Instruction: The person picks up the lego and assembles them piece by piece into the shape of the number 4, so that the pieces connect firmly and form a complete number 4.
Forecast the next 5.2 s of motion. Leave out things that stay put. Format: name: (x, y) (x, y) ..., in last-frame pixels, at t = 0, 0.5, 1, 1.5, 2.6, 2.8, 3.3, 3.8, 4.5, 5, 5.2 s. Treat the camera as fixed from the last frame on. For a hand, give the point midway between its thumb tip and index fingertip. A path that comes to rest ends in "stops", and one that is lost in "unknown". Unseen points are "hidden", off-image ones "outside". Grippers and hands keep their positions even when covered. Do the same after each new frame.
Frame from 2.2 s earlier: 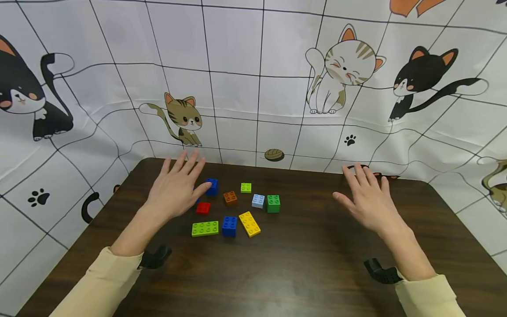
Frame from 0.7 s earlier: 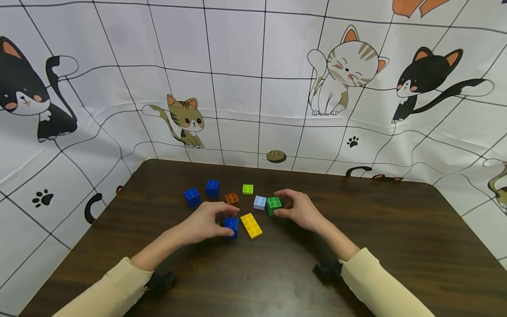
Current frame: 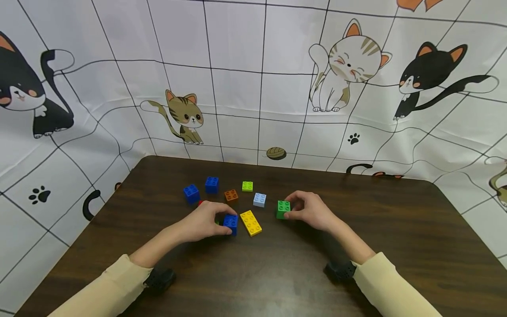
dark green square brick: (284, 210) (291, 214) (292, 216) (293, 217) (290, 222) stops
blue square brick: (231, 224) (231, 223) (248, 210) (270, 204) (292, 207) stops
left hand: (231, 223) (232, 221) (249, 210) (271, 203) (292, 206) (294, 207) (295, 207) (294, 207) (254, 200) (255, 220) (255, 223)
right hand: (282, 208) (290, 213) (292, 216) (292, 216) (290, 216) (290, 216) (291, 217) (291, 217) (290, 217) (290, 208) (291, 207)

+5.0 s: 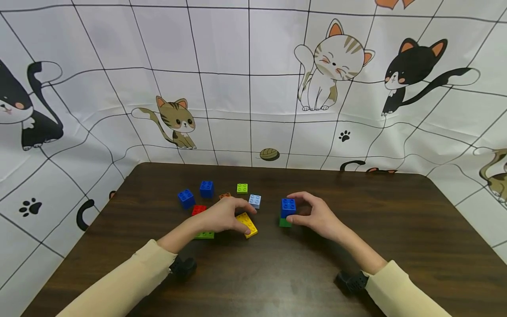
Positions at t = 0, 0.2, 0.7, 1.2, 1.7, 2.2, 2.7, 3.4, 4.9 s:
long yellow plate: (248, 225) (248, 225) (247, 225) (248, 225) (249, 220) (258, 207) (276, 198) (283, 202) (282, 203)
left hand: (250, 222) (250, 224) (247, 227) (249, 227) (252, 222) (261, 208) (278, 198) (285, 202) (247, 193)

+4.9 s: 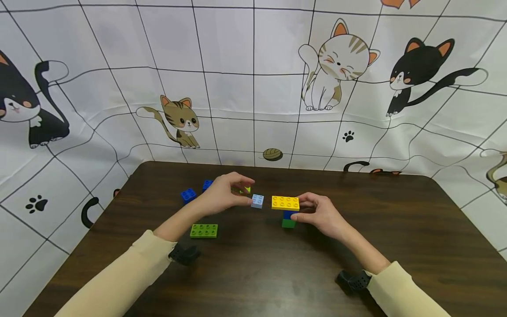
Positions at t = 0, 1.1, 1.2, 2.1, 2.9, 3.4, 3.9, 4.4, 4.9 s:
long lime green plate: (204, 231) (204, 231) (204, 231) (234, 216) (265, 196) (273, 198) stops
left hand: (250, 193) (206, 229) (207, 230) (237, 216) (267, 198) (276, 200) (279, 198) stops

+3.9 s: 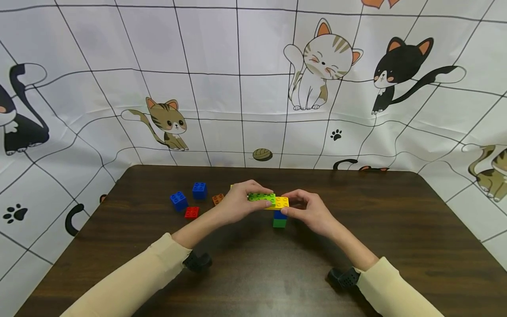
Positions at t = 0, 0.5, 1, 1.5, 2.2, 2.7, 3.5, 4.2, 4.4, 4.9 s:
small red plate: (192, 212) (192, 212) (192, 212) (192, 212) (192, 212) (193, 212) (200, 212) (244, 208) (251, 207) (257, 210)
left hand: (269, 198) (269, 198) (269, 198) (257, 196) (201, 202) (194, 208) (202, 211) (245, 204) (252, 201) (256, 201)

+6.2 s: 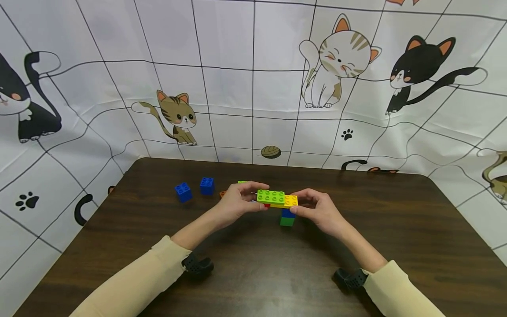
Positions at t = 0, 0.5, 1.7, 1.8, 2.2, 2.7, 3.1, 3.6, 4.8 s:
small lime green plate: (242, 182) (242, 182) (242, 182) (242, 182) (242, 182) (242, 182) (244, 186) (245, 178) (289, 190)
left hand: (264, 197) (265, 193) (238, 177) (237, 177) (244, 177) (245, 180) (243, 184) (245, 177) (287, 191)

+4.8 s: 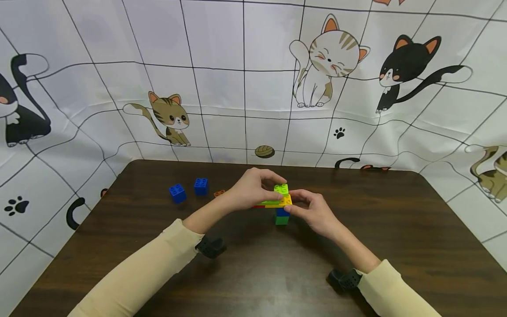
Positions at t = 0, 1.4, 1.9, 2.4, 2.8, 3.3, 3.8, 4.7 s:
small lime green plate: (281, 189) (285, 197) stops
left hand: (280, 190) (282, 199) (282, 199) (283, 200) (282, 201) (262, 196) (216, 185) (178, 188)

